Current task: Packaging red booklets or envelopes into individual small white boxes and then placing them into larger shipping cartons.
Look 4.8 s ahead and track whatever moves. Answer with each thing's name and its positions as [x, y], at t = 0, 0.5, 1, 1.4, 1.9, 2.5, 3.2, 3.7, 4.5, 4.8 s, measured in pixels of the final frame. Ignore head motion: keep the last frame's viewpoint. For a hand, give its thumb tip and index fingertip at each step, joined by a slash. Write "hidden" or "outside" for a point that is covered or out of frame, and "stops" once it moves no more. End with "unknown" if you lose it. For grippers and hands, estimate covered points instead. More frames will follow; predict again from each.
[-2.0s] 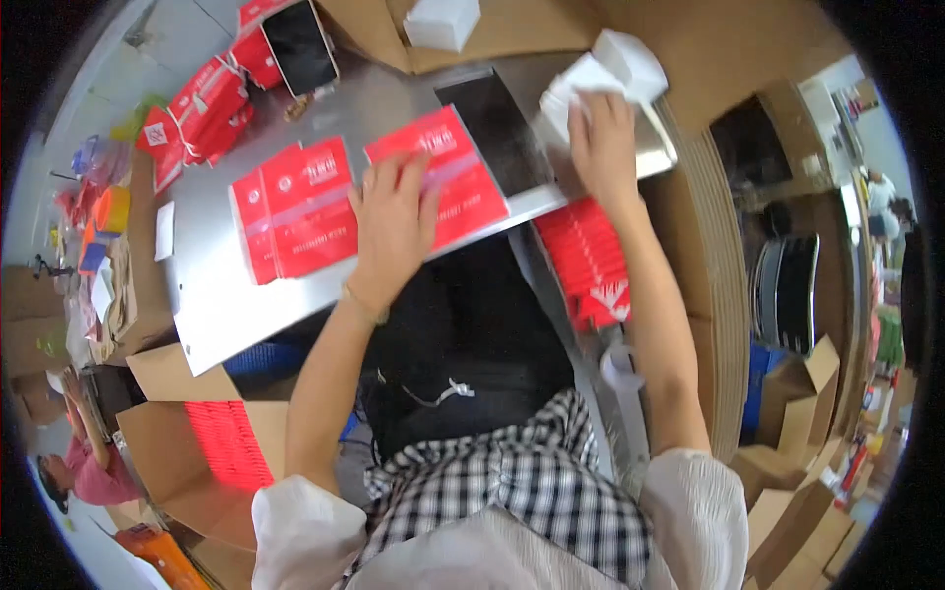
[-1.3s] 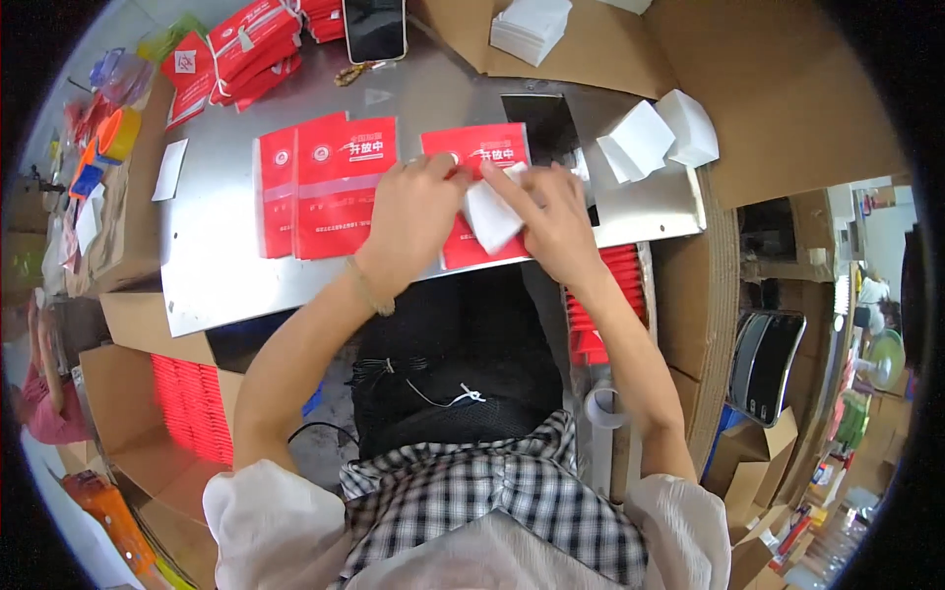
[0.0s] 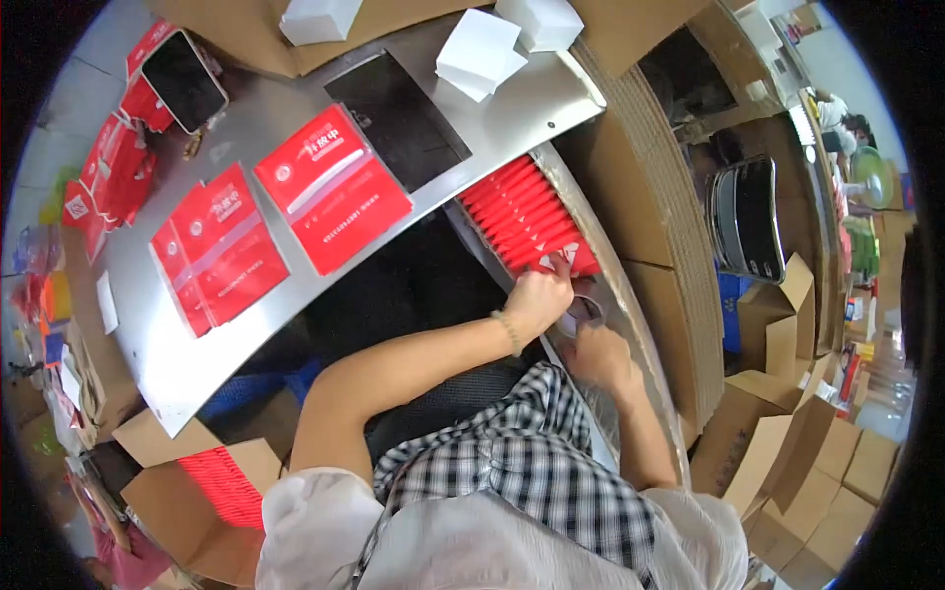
red printed pouch: hidden hidden hidden hidden [337, 205] [329, 179] [356, 170] [362, 132] hidden hidden
fanned stack of white tissues: [480, 55] [458, 42] [461, 43] [464, 45] [443, 63] [424, 60] [424, 60] [438, 66] [441, 62] [446, 58]
folded white tissue: hidden hidden [402, 42] [426, 111] [454, 51] [343, 248] hidden hidden hidden hidden
folded white tissue: hidden hidden hidden hidden hidden hidden [359, 64] [449, 51] [334, 187] [328, 158]
left hand: [550, 286]/[545, 268] [561, 290]/[546, 276] [353, 222]/[312, 181] [352, 221]/[319, 197] [329, 216]/[313, 195] [315, 208]/[316, 191] [369, 228]/[337, 181] [399, 177]/[371, 137] [331, 246]/[334, 220] [353, 218]/[321, 189]
right hand: [565, 346]/[581, 335] [466, 70]/[475, 47] [413, 42]/[414, 14] [409, 128]/[402, 120] [451, 57]/[448, 47] [366, 225]/[323, 225] [380, 94]/[374, 67] [458, 65]/[461, 56] [367, 194]/[321, 188] [454, 68]/[447, 52]

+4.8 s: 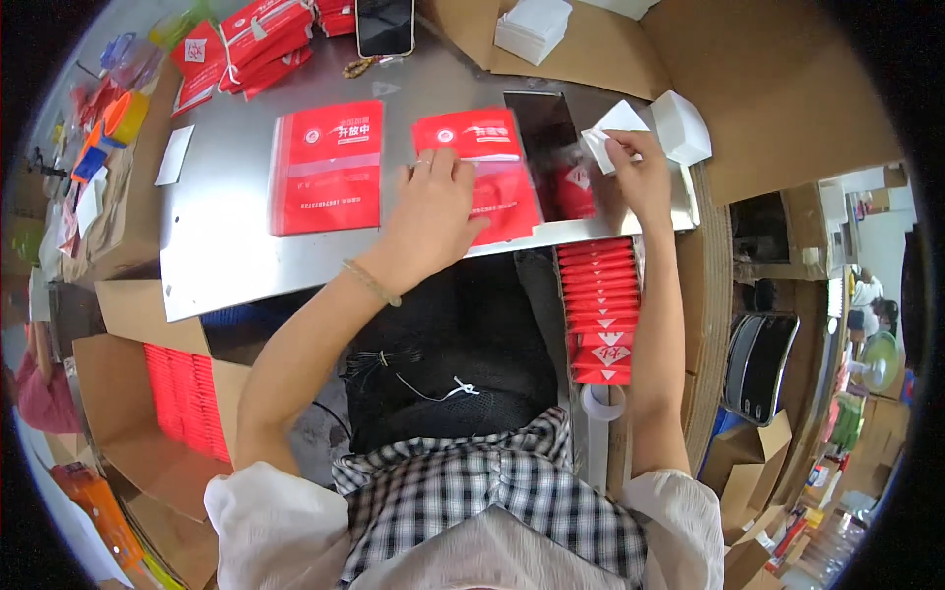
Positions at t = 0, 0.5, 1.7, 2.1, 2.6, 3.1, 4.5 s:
red printed pouch: [481, 174] [482, 197] hidden hidden hidden hidden hidden
red printed pouch: hidden hidden [490, 174] [487, 168] [482, 169] [519, 145] hidden
fanned stack of white tissues: [614, 136] [620, 141] [613, 134] [614, 139] [624, 145] [624, 145] [626, 194]
folded white tissue: [490, 159] [491, 198] hidden hidden hidden hidden hidden
folded white tissue: hidden hidden hidden [615, 134] [639, 89] hidden hidden
left hand: [481, 220]/[471, 181] [465, 235]/[458, 187] [475, 224]/[487, 195] [484, 210]/[484, 166] [483, 214]/[481, 157] [519, 200]/[505, 153] [350, 174]/[351, 148]
right hand: [610, 145]/[611, 130] [541, 181]/[533, 168] [603, 164]/[594, 147] [611, 156]/[613, 142] [645, 122]/[661, 96] [572, 136]/[562, 127] [578, 218]/[576, 198]

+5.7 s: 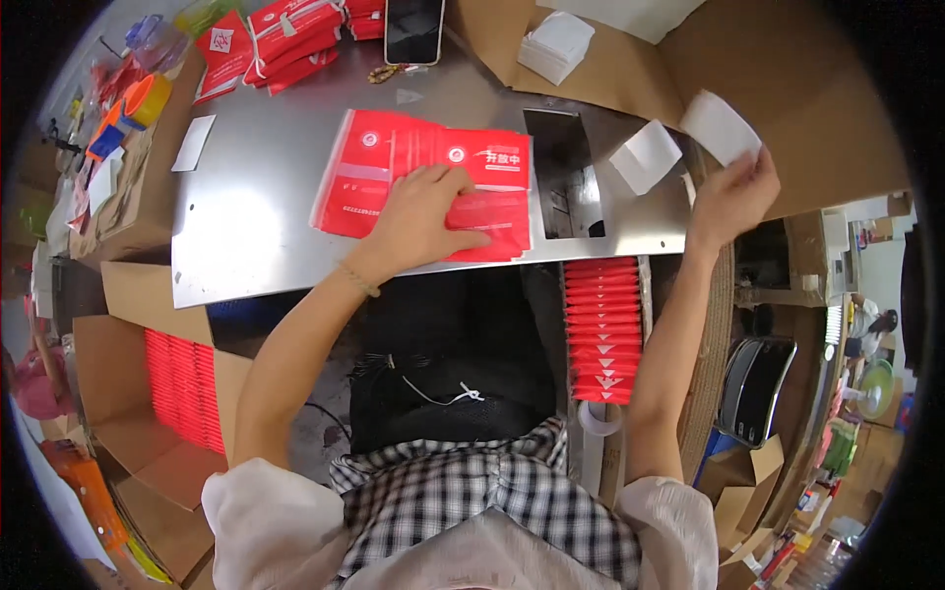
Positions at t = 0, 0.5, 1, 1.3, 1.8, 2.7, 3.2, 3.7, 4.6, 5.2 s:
red printed pouch: [484, 192] [497, 187] [512, 169] [544, 185] hidden hidden hidden hidden hidden hidden
red printed pouch: hidden hidden hidden [475, 200] [485, 194] [493, 182] [503, 163] hidden hidden hidden
stack of flat red pouches: [369, 177] [345, 172] stops
stack of white tissues: [645, 156] [645, 156] [641, 156] [635, 158] [625, 152] stops
folded white tissue: [721, 128] [646, 137] [647, 140] hidden hidden hidden hidden hidden hidden hidden
roll of clear tape: [600, 417] [600, 417] [600, 417] [600, 417] [600, 417] [600, 417] [600, 417] [599, 410] [603, 441] [608, 448]
left hand: [484, 240]/[473, 191] [491, 226]/[478, 176] [521, 213]/[508, 178] [484, 216]/[477, 178] [467, 195]/[469, 171] [485, 223]/[478, 174] [508, 209]/[507, 166] [579, 342]/[589, 314] [587, 379]/[609, 343] [569, 359]/[586, 350]
right hand: [729, 149]/[741, 140] [646, 141]/[659, 118] [620, 156]/[630, 149] [644, 159]/[641, 144] [632, 145]/[639, 116] [638, 142]/[644, 128] [605, 161]/[608, 150] [598, 413]/[605, 414] [575, 409]/[614, 412] [589, 424]/[617, 427]

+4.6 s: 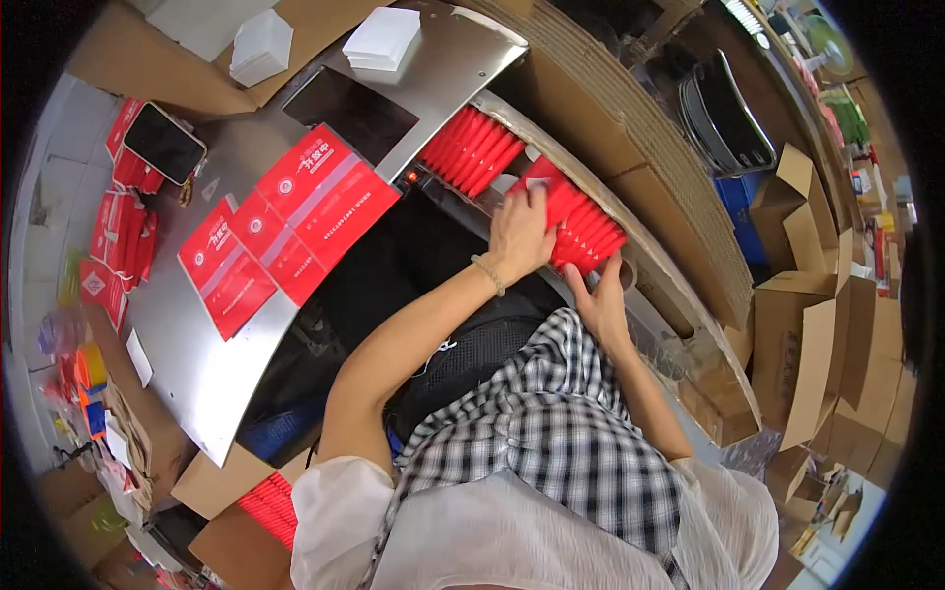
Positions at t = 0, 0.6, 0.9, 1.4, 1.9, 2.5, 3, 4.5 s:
red printed pouch: [328, 192] [328, 192] [343, 189] [334, 181] [334, 179] [330, 167] [348, 173] hidden
folded white tissue: hidden hidden hidden [386, 26] [340, 182] [342, 173] [344, 165] hidden
left hand: [558, 236]/[546, 192] [521, 235]/[527, 215] [326, 222]/[314, 193] [308, 212]/[293, 179] [302, 199]/[297, 181] [346, 210]/[315, 187] [349, 209]/[310, 178] [338, 217]/[335, 205]
right hand: [572, 270]/[612, 243] [593, 273]/[622, 253] [412, 93]/[416, 60] [388, 49]/[390, 40] [361, 148]/[326, 137] [399, 47]/[390, 37] [366, 120]/[362, 117] [344, 148]/[311, 149]

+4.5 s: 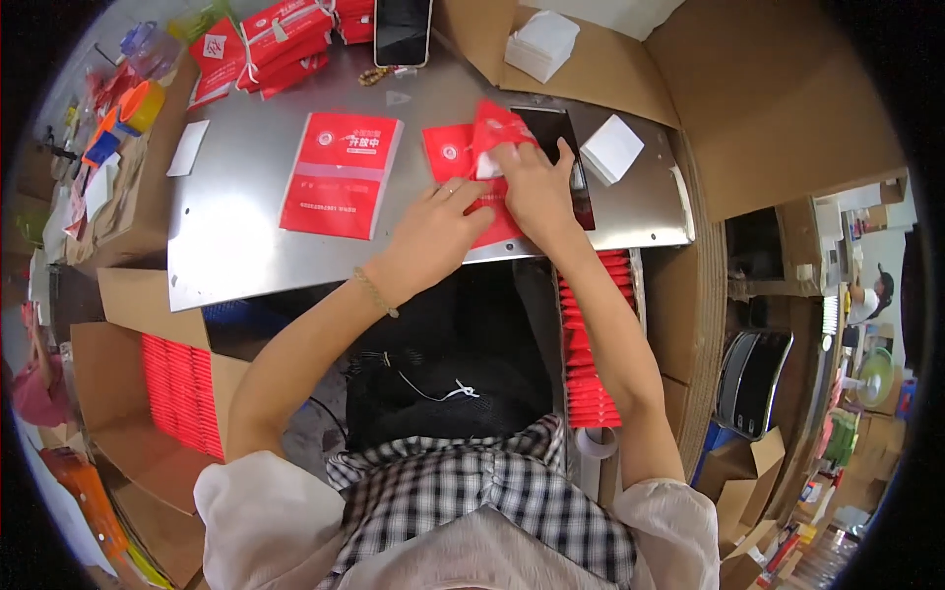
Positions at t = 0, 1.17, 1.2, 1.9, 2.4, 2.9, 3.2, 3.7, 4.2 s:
red printed pouch: [505, 155] [527, 155] [541, 166] hidden hidden hidden hidden hidden hidden
red printed pouch: [455, 165] [440, 184] [452, 188] [473, 185] [483, 163] [495, 164] stops
stack of white tissues: [611, 150] [595, 152] [600, 154] [624, 167] [624, 167] [603, 218] [585, 257] [526, 233] [528, 234]
stack of white tissues: [542, 44] [542, 44] [542, 44] [542, 44] [542, 44] [553, 42] [632, 157] stops
folded white tissue: hidden hidden hidden [467, 243] [472, 169] [482, 170] stops
left hand: [471, 232]/[477, 220] [517, 195]/[518, 158] [527, 203]/[527, 163] [433, 188]/[445, 170] [457, 237]/[470, 219] [615, 257]/[632, 234] [576, 265]/[588, 248] [515, 211]/[523, 221] [513, 228]/[514, 202]
right hand: [517, 183]/[494, 157] [582, 154]/[594, 144] [586, 158]/[595, 149] [489, 226]/[462, 207] [485, 195]/[466, 168] [541, 80]/[537, 53] [620, 179]/[623, 158] [634, 171]/[634, 167] [562, 196]/[559, 177]

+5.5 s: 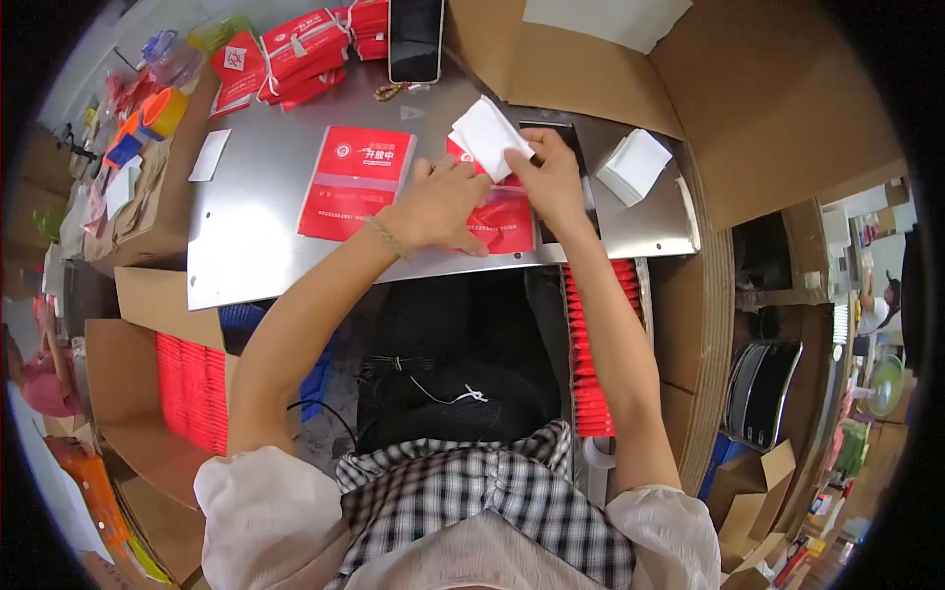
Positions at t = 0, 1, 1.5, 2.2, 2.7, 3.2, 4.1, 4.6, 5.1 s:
red printed pouch: [354, 183] [373, 176] [479, 188] [488, 183] [539, 181] hidden hidden hidden hidden
red printed pouch: hidden hidden hidden hidden [463, 200] [493, 210] [495, 198] [498, 197] [538, 174]
stack of flat red pouches: [354, 183] [367, 176] [436, 179] stops
folded white tissue: hidden hidden hidden [571, 104] [625, 137] [510, 200] hidden hidden hidden
folded white tissue: hidden hidden hidden hidden hidden hidden hidden [594, 112] [624, 132]
left hand: [474, 254]/[472, 197] [403, 198]/[394, 175] [464, 230]/[475, 217] [480, 241]/[471, 188] [550, 225]/[550, 195] [459, 195]/[467, 190] [494, 241]/[500, 220] [494, 242]/[483, 191] [548, 214]/[549, 181]
right hand: [504, 163]/[511, 147] [623, 147]/[626, 118] [498, 222]/[467, 191] [583, 140]/[593, 124] [619, 151]/[621, 142] [522, 217]/[494, 197] [543, 209]/[526, 182] [591, 141]/[600, 125] [610, 151]/[613, 137]

